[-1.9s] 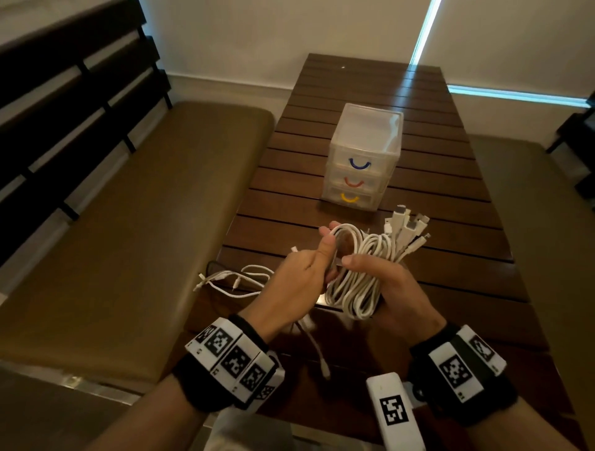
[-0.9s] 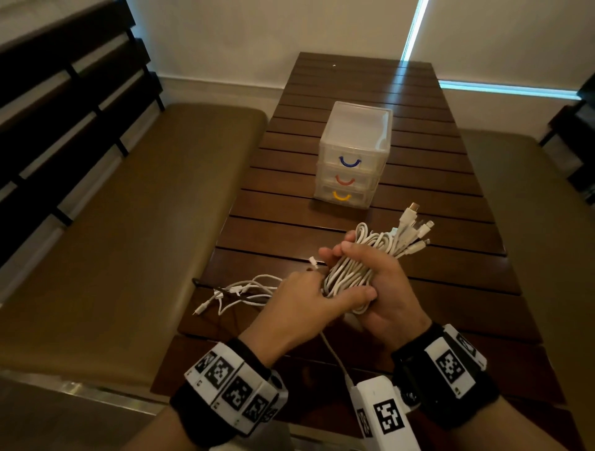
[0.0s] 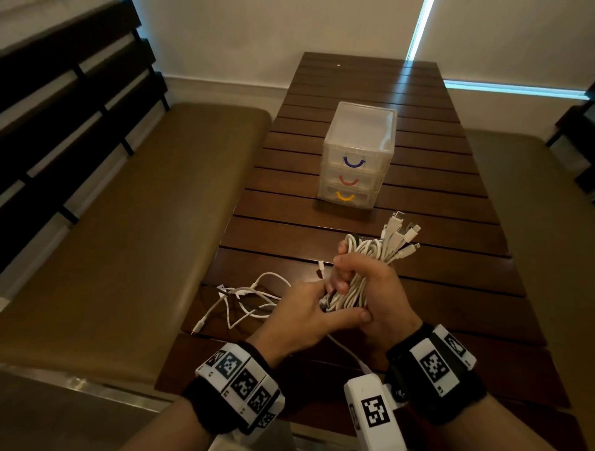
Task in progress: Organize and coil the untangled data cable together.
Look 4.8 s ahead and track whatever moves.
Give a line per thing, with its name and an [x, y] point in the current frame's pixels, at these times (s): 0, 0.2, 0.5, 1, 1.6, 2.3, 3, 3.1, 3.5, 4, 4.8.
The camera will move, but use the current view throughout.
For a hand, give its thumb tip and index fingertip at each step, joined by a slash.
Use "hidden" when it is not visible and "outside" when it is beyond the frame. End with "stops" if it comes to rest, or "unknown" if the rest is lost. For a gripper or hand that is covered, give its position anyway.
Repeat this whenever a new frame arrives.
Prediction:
bundle of white data cables: [363, 268] [357, 266] [358, 266] [374, 247] [397, 261] [403, 262] [378, 283] [371, 282] [353, 285] [353, 274] [367, 288]
left hand: [365, 314]/[356, 303] [361, 313]/[350, 295] [365, 328]/[352, 306] [229, 286]/[223, 290] [269, 306]/[249, 286] [311, 273]/[295, 305] [305, 246]/[320, 263] [311, 245]/[325, 263] [325, 245]/[347, 256] [338, 248]/[369, 261] [299, 257]/[312, 282]
right hand: [332, 259]/[343, 257] [327, 259]/[331, 255] [330, 262]/[331, 255] [344, 246]/[339, 233] [369, 258]/[367, 248] [375, 260]/[373, 249] [348, 285]/[348, 280] [343, 283]/[337, 261] [327, 295]/[321, 266] [335, 285]/[332, 271] [355, 308]/[362, 306]

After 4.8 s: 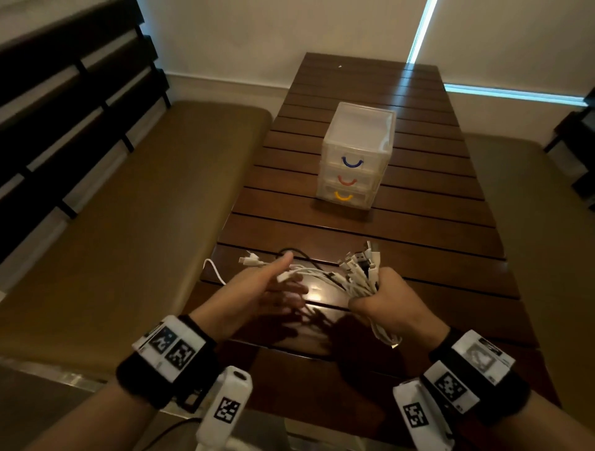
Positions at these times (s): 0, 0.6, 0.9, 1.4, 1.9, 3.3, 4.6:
bundle of white data cables: [363, 286] [361, 283] [354, 280] [362, 271] [358, 270] [362, 278] [358, 272]
left hand: [296, 254]/[308, 279] [334, 288]/[341, 234] [335, 297]/[335, 280] [339, 259]/[333, 261] [328, 258]/[328, 236] [336, 238]/[340, 279] [313, 277]/[331, 275]
right hand: [350, 306]/[357, 304] [345, 304]/[352, 295] [343, 304]/[345, 293] [335, 282]/[344, 280] [334, 282]/[341, 282] [335, 270]/[320, 247] [336, 257]/[334, 245]

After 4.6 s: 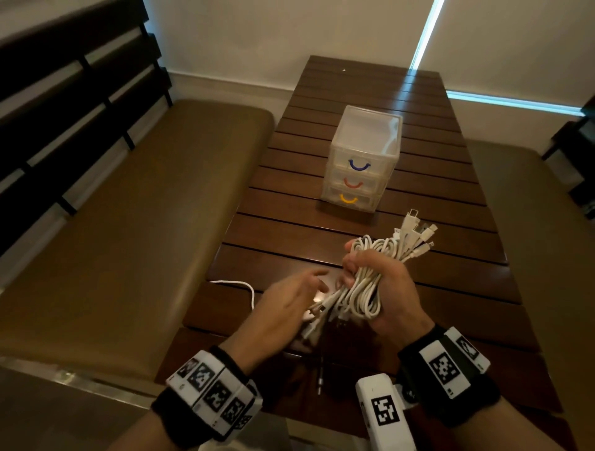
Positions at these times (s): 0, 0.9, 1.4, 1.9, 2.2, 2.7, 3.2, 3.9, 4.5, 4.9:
bundle of white data cables: [368, 274] [363, 288] [367, 293] [357, 280] [352, 288] [366, 288] [362, 289] [340, 263] [265, 271] [301, 280]
left hand: [325, 278]/[341, 277] [322, 292]/[324, 310] [352, 295]/[335, 290] [342, 320]/[323, 280] [366, 351]/[355, 313] [363, 343]/[372, 308] [361, 348]/[369, 325] [261, 314]/[267, 296] [178, 246]/[190, 253] [271, 245]/[274, 263]
right hand: [347, 259]/[345, 247] [336, 283]/[333, 270] [335, 287]/[331, 277] [327, 269]/[332, 281] [325, 283]/[329, 269] [335, 289]/[331, 262] [328, 288]/[319, 286] [311, 255]/[314, 249] [235, 268]/[240, 267] [272, 273]/[276, 264]

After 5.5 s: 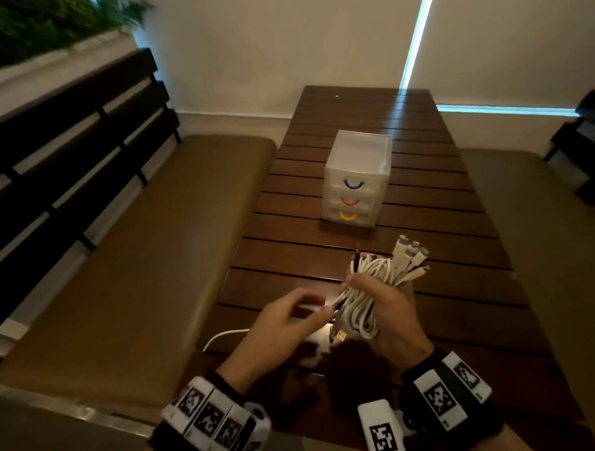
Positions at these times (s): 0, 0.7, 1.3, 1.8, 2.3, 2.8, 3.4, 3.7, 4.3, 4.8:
bundle of white data cables: [367, 289] [321, 293] [302, 299] [359, 291] [381, 285] [376, 282] [380, 282] [376, 292] [369, 294] [371, 288]
left hand: [330, 309]/[331, 300] [204, 319]/[202, 323] [239, 278]/[246, 298] [314, 248]/[336, 263] [346, 276]/[354, 264] [357, 280]/[361, 262] [341, 295]/[347, 294] [314, 277]/[316, 278] [342, 284]/[343, 254] [351, 284]/[334, 239]
right hand: [341, 280]/[345, 272] [294, 301]/[291, 296] [276, 300]/[277, 294] [332, 288]/[341, 280] [359, 272]/[368, 269] [350, 269]/[358, 261] [358, 268]/[364, 265] [347, 287]/[362, 281] [346, 287]/[350, 282] [346, 280]/[352, 276]

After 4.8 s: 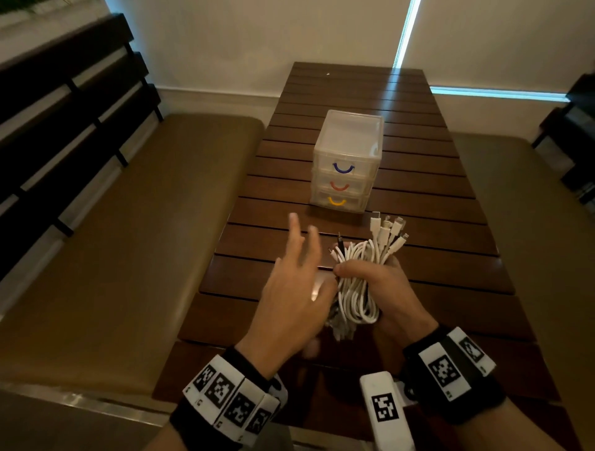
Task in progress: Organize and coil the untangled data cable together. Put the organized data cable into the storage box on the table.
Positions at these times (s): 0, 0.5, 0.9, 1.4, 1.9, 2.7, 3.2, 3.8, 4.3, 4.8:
bundle of white data cables: [360, 277] [346, 281] [349, 279] [352, 264] [353, 223] [377, 193] [375, 194] [386, 294] [411, 319] [364, 260]
translucent plastic storage box: [348, 161] [348, 161] [348, 161] [348, 161] [348, 161] [348, 154] [348, 151] [348, 228] [345, 277] [333, 254]
clear drawer with yellow handle: [337, 201] [337, 201] [337, 201] [337, 201] [337, 201] [337, 201] [337, 201] [337, 201] [337, 201] [323, 286]
left hand: [339, 274]/[322, 227] [361, 337]/[360, 308] [360, 327]/[363, 307] [360, 310]/[359, 295] [354, 273]/[357, 267] [325, 186]/[310, 167] [327, 186]/[321, 160] [319, 249]/[311, 236] [301, 277]/[293, 273] [344, 314]/[332, 307]
right hand: [334, 269]/[340, 265] [322, 279]/[322, 262] [317, 293]/[324, 250] [325, 270]/[316, 261] [331, 227]/[341, 212] [361, 195]/[365, 190] [362, 195]/[364, 189] [368, 292]/[372, 286] [381, 311]/[394, 311] [340, 264]/[348, 256]

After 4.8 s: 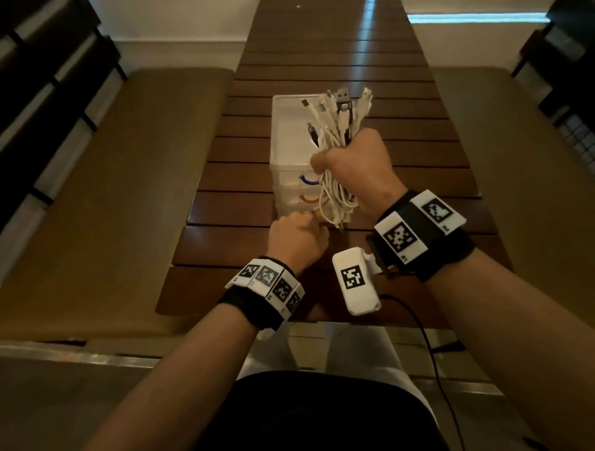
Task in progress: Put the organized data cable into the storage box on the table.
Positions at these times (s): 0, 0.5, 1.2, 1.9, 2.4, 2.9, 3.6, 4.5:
bundle of white data cables: [334, 158] [337, 161] [339, 164] [340, 170] [321, 260] [315, 244] [319, 225] [322, 230]
clear drawer with yellow handle: [307, 215] [310, 220] [313, 239] [318, 260] [311, 247] stops
left hand: [324, 224]/[313, 222] [320, 240]/[313, 228] [319, 261]/[314, 261] [310, 257]/[319, 257] [318, 249]/[312, 239] [332, 260]/[296, 214] [323, 247]/[299, 214] [329, 256]/[303, 212]
right hand: [312, 165]/[318, 156] [315, 166]/[323, 160] [315, 169]/[320, 162] [322, 175]/[329, 171] [300, 251]/[290, 246] [292, 228]/[293, 235] [302, 206]/[302, 230] [324, 219]/[330, 234]

